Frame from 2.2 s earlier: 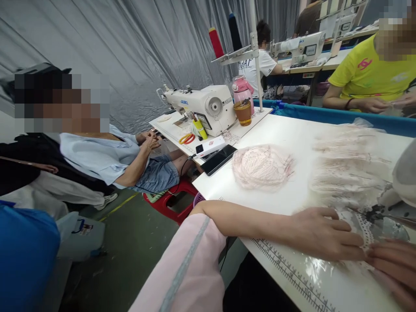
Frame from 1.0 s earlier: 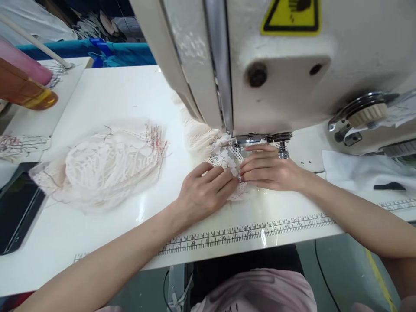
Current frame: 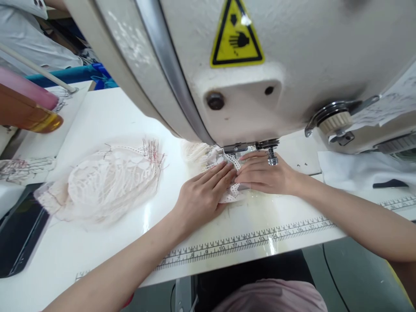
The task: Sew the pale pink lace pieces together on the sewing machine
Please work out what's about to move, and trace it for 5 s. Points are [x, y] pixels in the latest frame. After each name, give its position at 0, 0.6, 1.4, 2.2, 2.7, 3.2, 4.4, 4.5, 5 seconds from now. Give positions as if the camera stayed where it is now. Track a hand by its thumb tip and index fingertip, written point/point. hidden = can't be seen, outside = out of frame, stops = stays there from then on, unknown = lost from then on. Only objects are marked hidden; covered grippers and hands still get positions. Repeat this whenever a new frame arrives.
pale pink lace piece: [233, 170] [232, 169] [221, 165] [226, 165] [227, 164] [222, 159] [209, 156] [208, 155] [207, 154]
left hand: [238, 196]/[238, 172] [233, 186]/[239, 170] [220, 181]/[225, 177] [224, 181]/[233, 164] [229, 179]/[234, 163] [225, 180]/[235, 167] [222, 177]/[228, 161] [223, 177]/[229, 161] [227, 176]/[232, 160]
right hand: [239, 185]/[236, 182] [242, 173]/[239, 171] [234, 176]/[230, 181] [245, 166]/[235, 173] [247, 161]/[238, 165] [245, 162]/[237, 166] [239, 171]/[230, 177] [239, 170]/[231, 176] [245, 162]/[238, 166]

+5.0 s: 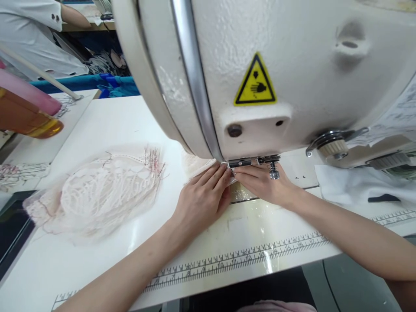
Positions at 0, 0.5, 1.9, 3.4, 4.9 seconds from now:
left hand: [229, 188]/[234, 172] [231, 187]/[236, 173] [223, 188]/[229, 175] [226, 186]/[231, 171] [225, 185]/[227, 168]
right hand: [247, 173]/[240, 178] [244, 170]/[238, 177] [242, 182]/[233, 188] [243, 170]/[231, 172] [236, 180]/[233, 169]

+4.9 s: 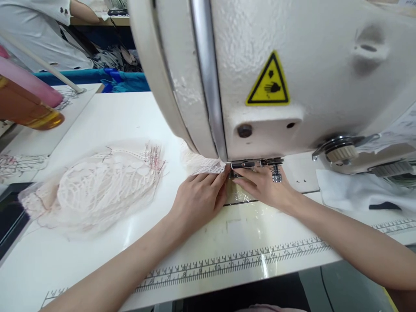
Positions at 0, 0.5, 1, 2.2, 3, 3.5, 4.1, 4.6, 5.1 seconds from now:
pale pink lace piece: [207, 164] [204, 157] [211, 156] hidden hidden hidden hidden hidden hidden
pale pink lace piece: [98, 186] [98, 186] [98, 186] [220, 201] [223, 198] [221, 197] [218, 182] [226, 182] [228, 182]
left hand: [226, 186]/[229, 168] [225, 172]/[226, 163] unknown
right hand: [237, 181]/[235, 170] [243, 175]/[242, 172] [246, 179]/[244, 174] [254, 177]/[242, 186] [246, 175]/[236, 177] [251, 175]/[240, 178] [246, 185]/[239, 189] [246, 183]/[237, 188] [246, 181]/[240, 190]

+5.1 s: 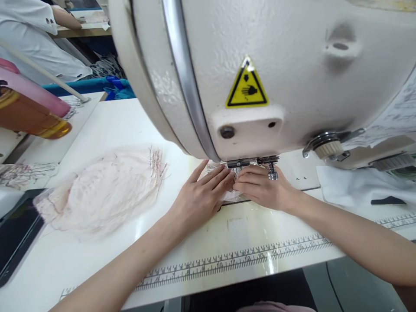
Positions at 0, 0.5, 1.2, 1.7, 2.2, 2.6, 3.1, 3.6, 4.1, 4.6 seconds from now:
pale pink lace piece: [228, 182] [227, 181] [228, 181] [224, 179] [224, 178] stops
left hand: [224, 191]/[236, 175] [226, 193]/[236, 175] [224, 191]/[237, 177] [220, 189]/[231, 175] [225, 190]/[230, 173] [226, 190]/[230, 173] [228, 192]/[233, 173] [227, 189]/[233, 175] [220, 187]/[227, 183] [221, 192]/[219, 194]
right hand: [244, 180]/[239, 189] [249, 177]/[242, 186] [243, 181]/[239, 183] [240, 183]/[230, 188] [244, 181]/[235, 187] [243, 179]/[238, 178] [246, 173]/[240, 177] [244, 172]/[239, 176] [245, 176]/[235, 181] [235, 193]/[235, 191]

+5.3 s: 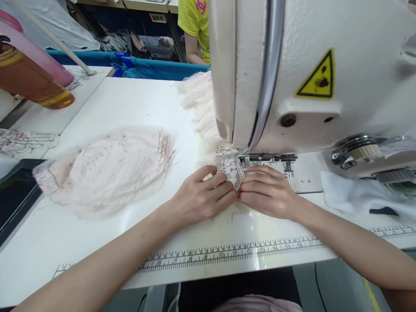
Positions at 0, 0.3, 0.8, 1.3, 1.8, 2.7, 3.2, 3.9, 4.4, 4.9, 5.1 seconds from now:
pale pink lace piece: [229, 171] [230, 175] [231, 177] [230, 178] [233, 177] [232, 167] [230, 166] [227, 162] [222, 160] [220, 159] [217, 155]
left hand: [232, 189]/[228, 196] [231, 193]/[242, 169] [228, 193]/[242, 171] [233, 194]/[243, 170] [236, 194]/[244, 169] [236, 186]/[241, 177] [232, 179]/[235, 174] [232, 179]/[236, 170] [232, 180]/[242, 167] [229, 179]/[243, 169] [231, 178]/[240, 165]
right hand: [241, 193]/[241, 200] [241, 195]/[237, 199] [241, 193]/[237, 198] [247, 189]/[240, 195] [258, 180]/[251, 188] [252, 180]/[245, 187] [247, 178]/[239, 184] [250, 175]/[240, 175] [250, 168]/[241, 168] [252, 167]/[245, 165] [247, 174]/[241, 170]

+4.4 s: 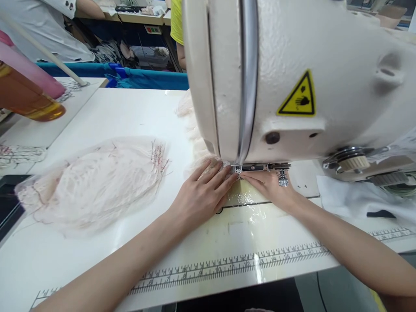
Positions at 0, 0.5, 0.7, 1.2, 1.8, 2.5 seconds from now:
pale pink lace piece: [218, 168] [215, 167] [212, 164] [213, 163] [211, 161] [210, 153]
left hand: [228, 189]/[238, 175] [225, 188]/[239, 177] [227, 187]/[236, 173] [228, 187]/[237, 173] [229, 186]/[234, 170] [228, 171]/[227, 162]
right hand: [246, 176]/[237, 176] [248, 174]/[242, 173] [244, 182]/[237, 177] [242, 185]/[236, 178] [241, 185]/[236, 171] [245, 181]/[246, 174]

